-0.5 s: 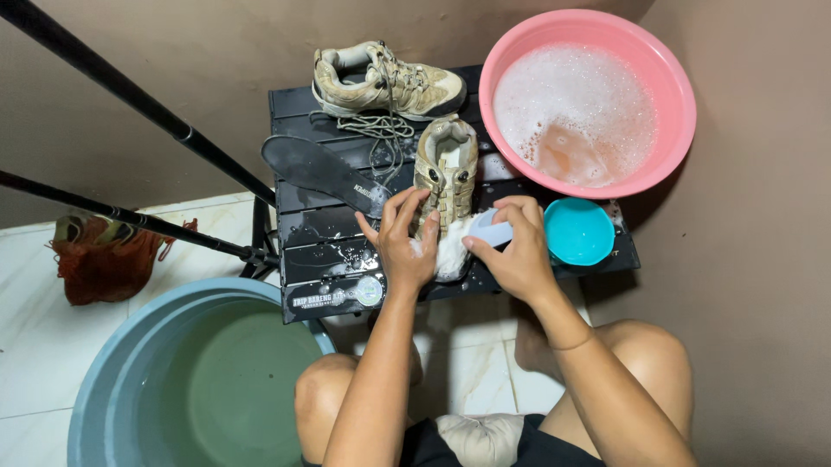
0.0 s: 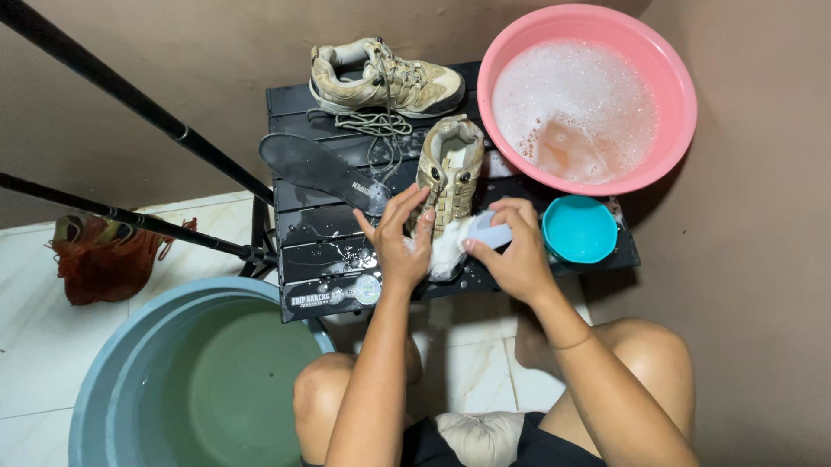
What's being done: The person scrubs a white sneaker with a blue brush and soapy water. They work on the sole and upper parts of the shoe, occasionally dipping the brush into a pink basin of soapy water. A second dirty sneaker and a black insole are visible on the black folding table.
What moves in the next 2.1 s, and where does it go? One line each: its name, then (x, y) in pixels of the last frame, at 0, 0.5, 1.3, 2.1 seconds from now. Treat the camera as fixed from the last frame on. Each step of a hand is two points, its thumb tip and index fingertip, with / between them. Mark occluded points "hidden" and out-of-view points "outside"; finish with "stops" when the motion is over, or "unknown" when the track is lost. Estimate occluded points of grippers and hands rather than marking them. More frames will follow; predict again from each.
light blue scrub brush: (488, 232) (483, 243) stops
right hand: (467, 244)/(496, 232) (465, 262)/(490, 246) (468, 259)/(494, 246) (462, 264)/(489, 253)

